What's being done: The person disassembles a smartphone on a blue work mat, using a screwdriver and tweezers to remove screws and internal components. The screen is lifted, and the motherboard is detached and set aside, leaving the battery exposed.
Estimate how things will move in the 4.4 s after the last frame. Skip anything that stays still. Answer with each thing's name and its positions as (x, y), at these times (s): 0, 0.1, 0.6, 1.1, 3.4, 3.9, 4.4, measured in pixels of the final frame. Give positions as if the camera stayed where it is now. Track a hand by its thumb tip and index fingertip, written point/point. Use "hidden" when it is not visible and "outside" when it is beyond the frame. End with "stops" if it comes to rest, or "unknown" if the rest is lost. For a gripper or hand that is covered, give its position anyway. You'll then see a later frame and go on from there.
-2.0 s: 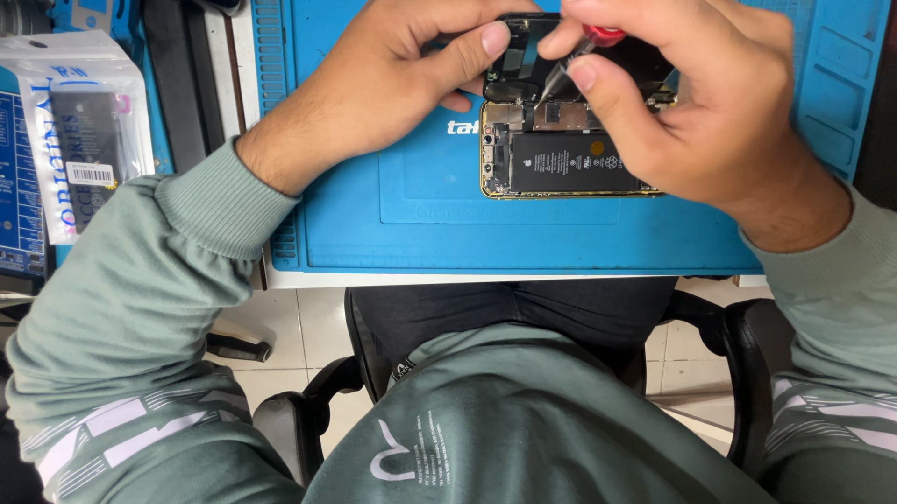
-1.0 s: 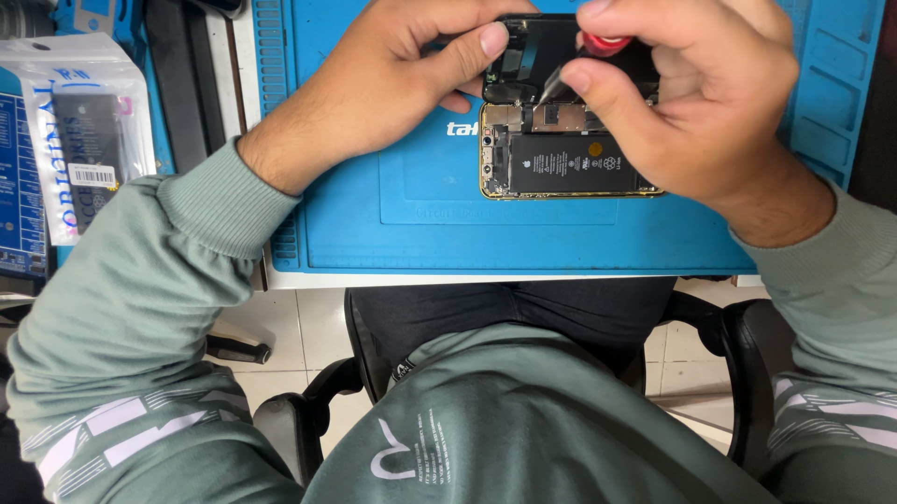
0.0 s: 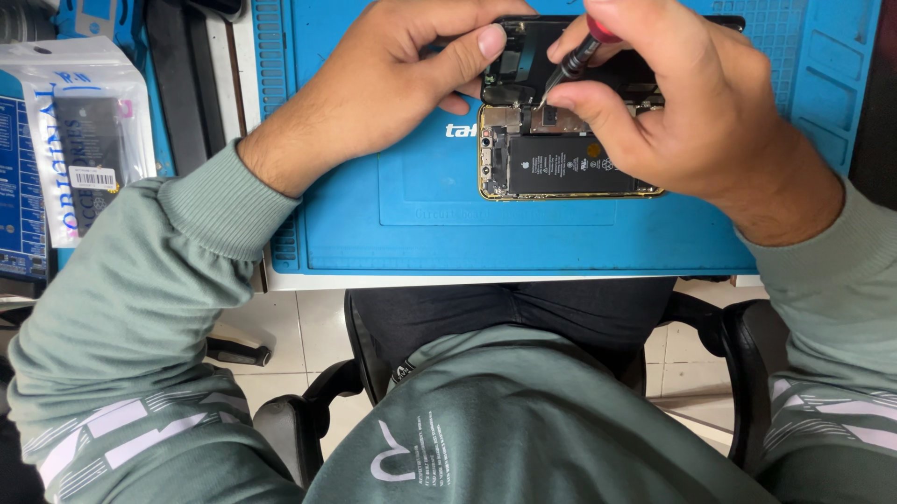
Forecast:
black smartphone screen panel: (617, 67) (617, 65) (610, 66) (602, 61) (622, 110) (617, 65) (555, 52)
black precision screwdriver with red cap: (576, 59) (579, 59) (572, 60) (597, 62) hidden (882, 96) (886, 117)
left hand: (498, 38)/(537, 16) (496, 38)/(537, 14) (496, 38)/(537, 12) (496, 37)/(531, 18) (512, 137)/(549, 107) (500, 64)/(537, 43) (450, 46)/(478, 21)
right hand: (566, 90)/(608, 18) (569, 89)/(611, 20) (564, 84)/(595, 25) (593, 90)/(638, 16) unknown

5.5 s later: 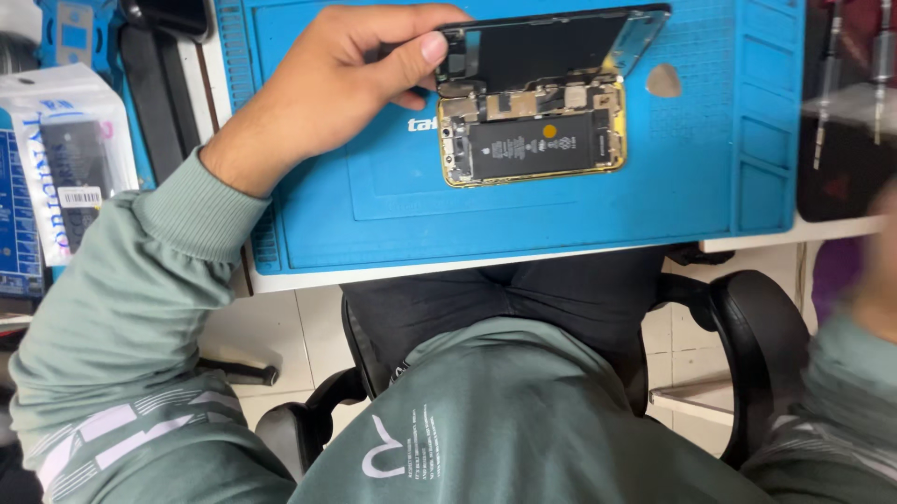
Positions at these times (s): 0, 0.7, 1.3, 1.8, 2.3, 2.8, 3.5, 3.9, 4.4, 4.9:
silver metal tweezers: hidden (615, 202) (612, 201) (604, 201) (596, 205) (597, 204) (596, 202) (595, 202) (603, 204) (604, 203)
left hand: (438, 45)/(470, 26) (446, 62)/(477, 44) (444, 58)/(472, 41) (442, 59)/(473, 35) stops

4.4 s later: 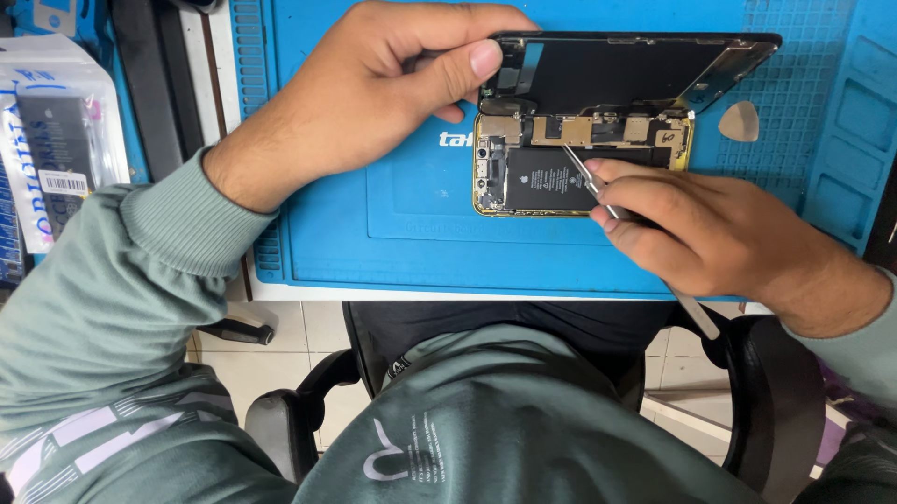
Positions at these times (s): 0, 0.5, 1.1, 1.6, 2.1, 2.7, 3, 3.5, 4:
silver metal tweezers: (639, 238) (640, 236) (645, 240) (647, 240) (655, 243) (657, 237) (657, 237) (660, 241) outside
left hand: (492, 62)/(529, 36) (491, 59)/(527, 33) (492, 57)/(532, 33) (493, 55)/(531, 30) (494, 57)/(534, 29) (500, 69)/(525, 34) (510, 124)/(520, 18) (544, 145)/(529, 31) (539, 134)/(525, 23)
right hand: (594, 220)/(612, 216) (600, 215)/(617, 215) (605, 218)/(629, 223) (607, 211)/(627, 212) (616, 213)/(631, 213) (616, 214)/(633, 209) (615, 211)/(633, 210) (612, 208)/(627, 206) (896, 86)/(863, 64)

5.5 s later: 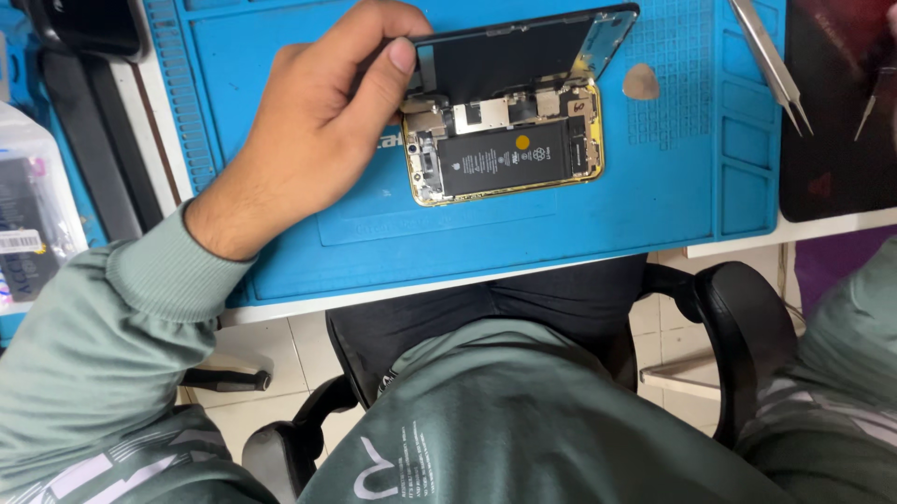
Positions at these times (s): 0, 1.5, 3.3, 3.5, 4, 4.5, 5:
black smartphone screen panel: (512, 56) (469, 57) (471, 57) stops
black precision screwdriver with red cap: hidden (593, 29) hidden (568, 44) (564, 56) (569, 49) (572, 50)
left hand: (406, 54)/(419, 42) (360, 30)/(394, 46) (362, 35)/(396, 42) (365, 29)/(400, 37) (365, 34)/(401, 40) (366, 27)/(404, 35) (367, 27)/(405, 33)
right hand: (803, 53)/(825, 40) (572, 52)/outside unknown

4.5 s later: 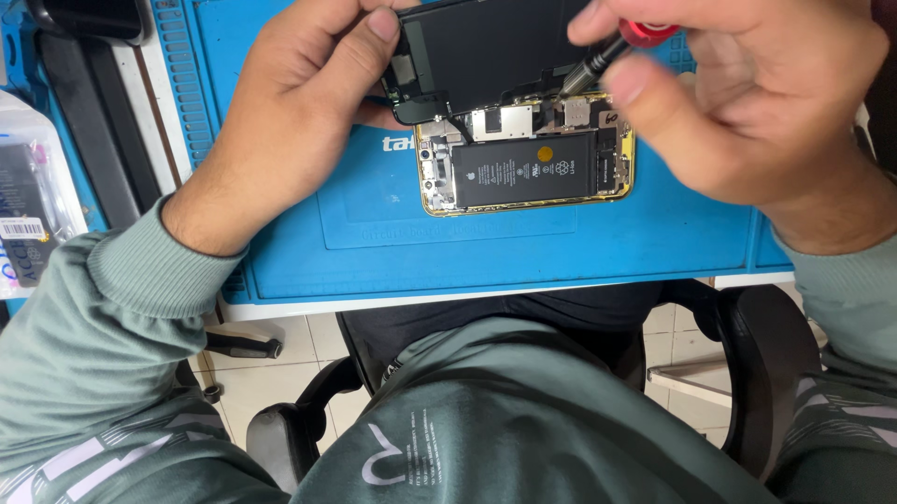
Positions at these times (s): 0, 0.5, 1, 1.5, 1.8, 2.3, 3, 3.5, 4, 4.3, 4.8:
black smartphone screen panel: (500, 49) (502, 49) (503, 49) (503, 48) (511, 49) (561, 85) (559, 110) (560, 107) (553, 77) (538, 56) (519, 52)
black precision screwdriver with red cap: (605, 55) (609, 56) (606, 47) (619, 38) (679, 21) outside outside outside outside (693, 54) (644, 58)
left hand: (382, 17)/(424, 23) (383, 16)/(426, 21) (378, 21)/(425, 24) (379, 18)/(426, 21) (384, 24)/(423, 27) (436, 110)/(463, 87) (445, 157)/(476, 134) (443, 152)/(474, 133) (432, 98)/(460, 72) (416, 50)/(439, 53) (397, 36)/(435, 21)
right hand: (599, 78)/(620, 28) (600, 75)/(622, 25) (599, 71)/(620, 24) (606, 70)/(630, 46) (651, 63)/(672, 43) outside outside outside (750, 40)/outside (628, 113)/outside (600, 87)/outside

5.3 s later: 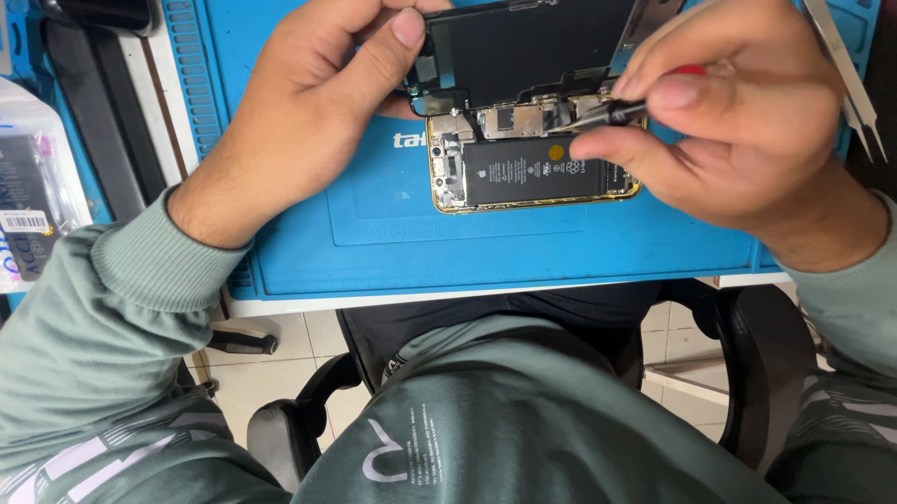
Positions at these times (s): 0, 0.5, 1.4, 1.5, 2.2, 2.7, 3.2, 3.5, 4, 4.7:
black smartphone screen panel: (530, 49) (531, 49) (532, 50) (533, 49) (567, 83) (577, 104) (579, 104) (583, 100) (565, 69) (513, 56)
black precision screwdriver with red cap: (619, 111) (618, 101) (628, 86) (650, 76) outside outside outside outside outside (642, 57)
left hand: (412, 25)/(445, 22) (411, 26)/(448, 16) (413, 25)/(445, 27) (414, 24)/(446, 25) (449, 94)/(466, 77) (458, 146)/(481, 123) (457, 145)/(479, 123) (460, 137)/(482, 115) (443, 69)/(455, 66) (398, 30)/(422, 47)
right hand: (594, 149)/(645, 77) (624, 126)/(663, 73) (605, 110)/(682, 13) (622, 102)/outside outside outside (566, 6)/outside outside (799, 15)/outside (620, 69)/outside

